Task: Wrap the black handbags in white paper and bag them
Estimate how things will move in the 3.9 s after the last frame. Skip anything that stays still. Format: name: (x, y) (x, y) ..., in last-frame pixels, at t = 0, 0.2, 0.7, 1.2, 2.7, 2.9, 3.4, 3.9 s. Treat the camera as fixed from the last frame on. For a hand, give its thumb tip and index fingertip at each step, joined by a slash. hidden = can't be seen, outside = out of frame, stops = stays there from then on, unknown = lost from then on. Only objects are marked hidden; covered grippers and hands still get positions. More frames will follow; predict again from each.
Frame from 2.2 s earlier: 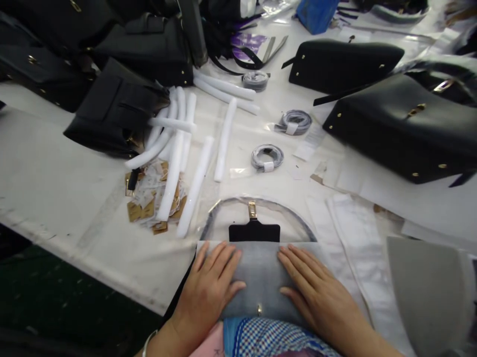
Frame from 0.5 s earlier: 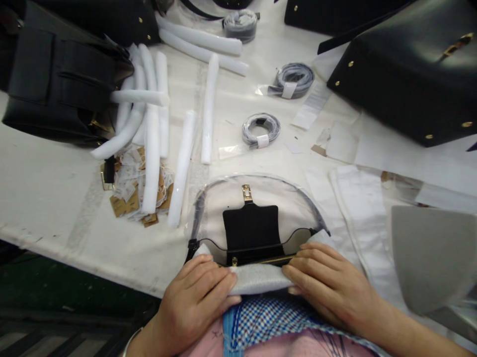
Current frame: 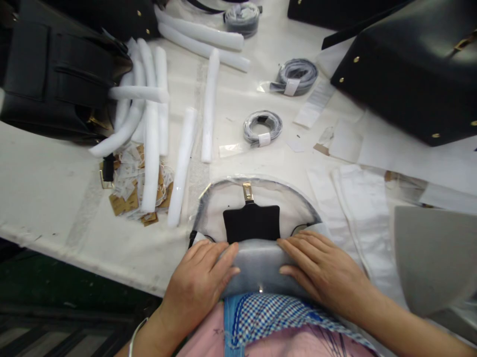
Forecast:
black handbag with gold clasp: (254, 260) (255, 263) (255, 264) (254, 262) (259, 288) (257, 289) (257, 309) (257, 305)
thin white wrapping sheet: (258, 269) (258, 272) (259, 273) (258, 271) (269, 296) (269, 298) (267, 303) (269, 323)
left hand: (235, 270)/(237, 247) (241, 275)/(235, 254) (242, 273)/(235, 259) (240, 261)/(240, 250) (266, 330)/(272, 286) (265, 329)/(271, 287) (265, 329)/(270, 291) (264, 338)/(257, 308)
right hand: (283, 267)/(277, 244) (280, 273)/(276, 250) (281, 270)/(279, 256) (273, 262)/(278, 255) (288, 313)/(276, 271) (274, 278)/(264, 246) (268, 291)/(248, 280) (278, 303)/(248, 303)

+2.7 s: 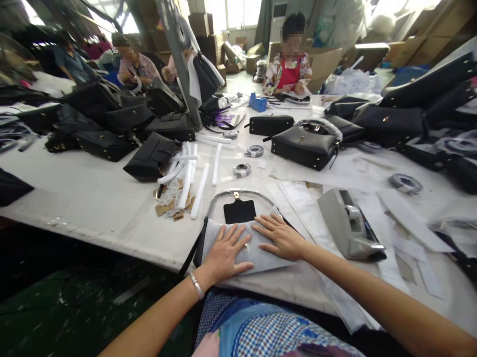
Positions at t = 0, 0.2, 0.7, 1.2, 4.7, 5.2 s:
thin white wrapping sheet: (252, 248) (252, 252) (249, 257) (253, 263) (217, 249) (217, 249)
white rectangular foam pad: hidden hidden hidden hidden (323, 141) (260, 246)
left hand: (252, 268)/(252, 237) (251, 268)/(252, 237) (251, 267)/(250, 238) (250, 268)/(243, 245) (243, 268)/(255, 259) (244, 270)/(250, 264)
right hand: (262, 249)/(253, 228) (251, 227)/(245, 214) (246, 225)/(236, 222) (257, 250)/(238, 242) (335, 144)/(344, 128) (266, 264)/(250, 249)

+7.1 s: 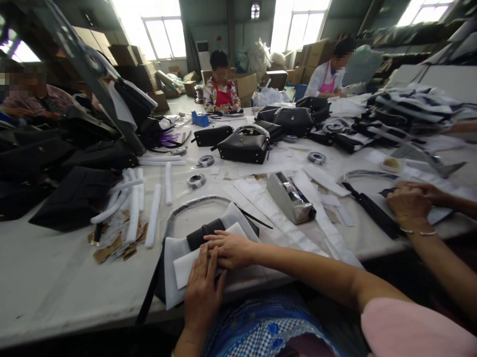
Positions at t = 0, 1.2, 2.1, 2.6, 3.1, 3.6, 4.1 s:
white foam tube: (168, 182) (168, 182) (158, 165) (239, 284) (220, 278) (172, 310) (172, 310)
left hand: (221, 270)/(213, 249) (209, 269)/(219, 250) (214, 264)/(217, 247) (209, 271)/(217, 247) (216, 272)/(218, 248) (214, 269)/(222, 249) (227, 262)/(231, 243)
right hand: (213, 264)/(201, 256) (264, 236)/(261, 238) (191, 188)/(189, 183) (280, 240)/(271, 239) (259, 245)/(259, 242) (246, 246)/(232, 246) (256, 251)/(247, 242)

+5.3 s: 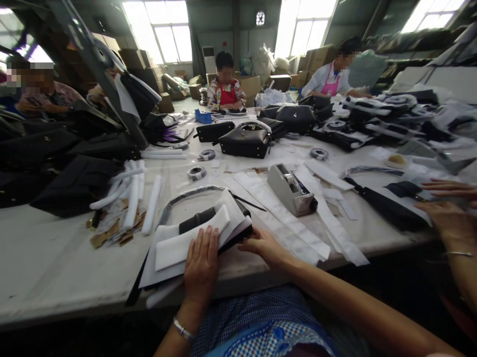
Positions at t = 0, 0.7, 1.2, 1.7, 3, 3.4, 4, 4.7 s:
thin white wrapping sheet: (162, 239) (158, 238) (157, 238) (157, 242) hidden (157, 237) (154, 241) (153, 242)
long white paper strip: hidden (297, 249) (258, 287) (230, 280) (222, 211) (224, 207) (217, 195) (210, 187)
left hand: (221, 250)/(216, 231) (211, 249)/(210, 229) stops
right hand: (242, 244)/(234, 233) (268, 218)/(264, 219) (232, 245)/(228, 229) (256, 226)/(250, 226) (213, 210)/(218, 197) (218, 207)/(219, 203) (221, 206)/(216, 201) (206, 193)/(214, 189)

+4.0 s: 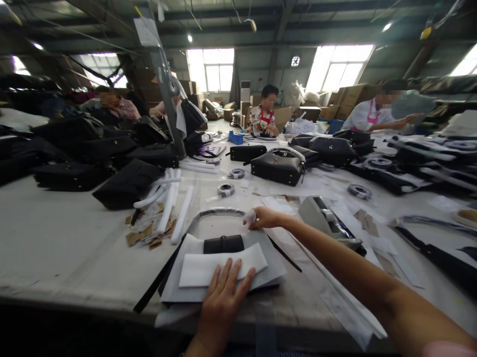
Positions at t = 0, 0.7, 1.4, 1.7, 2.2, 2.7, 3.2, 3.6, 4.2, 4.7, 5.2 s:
long white paper strip: (250, 218) (244, 208) (260, 268) (259, 264) (263, 273) (262, 276) (258, 262) (257, 255) (264, 263) (263, 266) (262, 270)
left hand: (241, 289)/(254, 271) (242, 286)/(254, 269) (237, 279)/(251, 262) (237, 279)/(252, 260) (241, 284)/(258, 268) (243, 284)/(258, 268) (239, 287)/(257, 265) (261, 283)/(259, 265) (260, 285)/(261, 269) unknown
right hand: (250, 229)/(245, 223) (237, 212)/(244, 210) (271, 271)/(252, 270) (268, 279)/(252, 277) (273, 317)/(263, 306) (244, 249)/(245, 250) (265, 279)/(253, 262) (263, 280)/(253, 261) (294, 316)/(276, 307) unknown

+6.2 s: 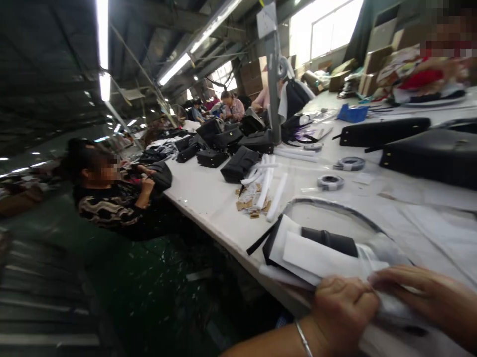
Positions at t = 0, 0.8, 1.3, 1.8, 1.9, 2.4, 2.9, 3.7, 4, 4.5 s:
white rectangular foam pad: (328, 264) (320, 260) (316, 261) (317, 261) (316, 261) (316, 262) (320, 260) (318, 261) (319, 261) (321, 263)
long white paper strip: (380, 278) (384, 287) (383, 281) (386, 282) (385, 283) (385, 283) (385, 286) (385, 290) (382, 284) (376, 273)
piece of clear tape: hidden hidden hidden hidden hidden hidden outside (370, 277) (366, 268) (365, 265)
left hand: (370, 306)/(369, 301) (368, 302)/(378, 290) (370, 305)/(379, 291) (370, 306)/(378, 291) (370, 306)/(378, 291) (371, 307)/(380, 292) (367, 303)/(377, 290) (366, 301)/(377, 289) (367, 302)/(379, 294) (368, 303)/(379, 295)
right hand: (371, 284)/(368, 280) (389, 272)/(384, 266) unknown

